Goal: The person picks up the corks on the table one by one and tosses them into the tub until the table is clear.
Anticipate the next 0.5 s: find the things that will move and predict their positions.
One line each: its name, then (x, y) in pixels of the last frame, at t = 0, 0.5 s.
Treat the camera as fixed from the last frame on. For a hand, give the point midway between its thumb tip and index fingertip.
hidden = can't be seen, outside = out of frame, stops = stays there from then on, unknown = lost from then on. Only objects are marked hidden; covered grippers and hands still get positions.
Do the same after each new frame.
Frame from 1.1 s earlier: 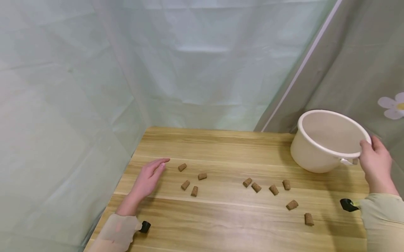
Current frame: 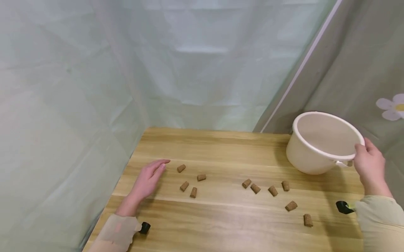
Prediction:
right hand: (359, 140) (350, 140)

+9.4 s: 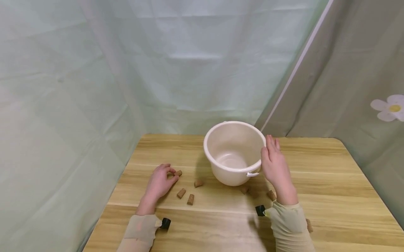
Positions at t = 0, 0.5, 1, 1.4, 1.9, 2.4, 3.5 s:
brown cork: (179, 173) (178, 169) (177, 166) (178, 163) (184, 158) (196, 154) (209, 148)
left hand: (169, 176) (169, 173) (169, 169) (170, 166) (176, 162) (188, 156) (201, 151)

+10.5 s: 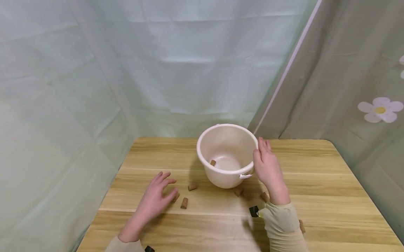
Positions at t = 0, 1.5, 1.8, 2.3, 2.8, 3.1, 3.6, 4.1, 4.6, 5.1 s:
left hand: (169, 187) (170, 199) (169, 198) (166, 199) (166, 201) (164, 203) (164, 198) (165, 198) (167, 197) (170, 196)

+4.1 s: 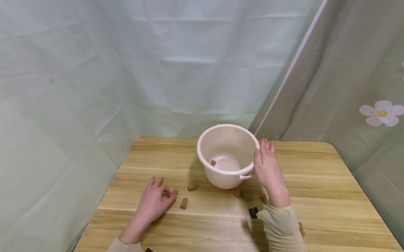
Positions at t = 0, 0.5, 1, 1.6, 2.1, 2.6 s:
brown cork: (174, 193) (176, 191) (178, 191) (179, 188) (179, 174) (190, 165)
left hand: (165, 198) (167, 197) (169, 196) (170, 193) (172, 180) (182, 169)

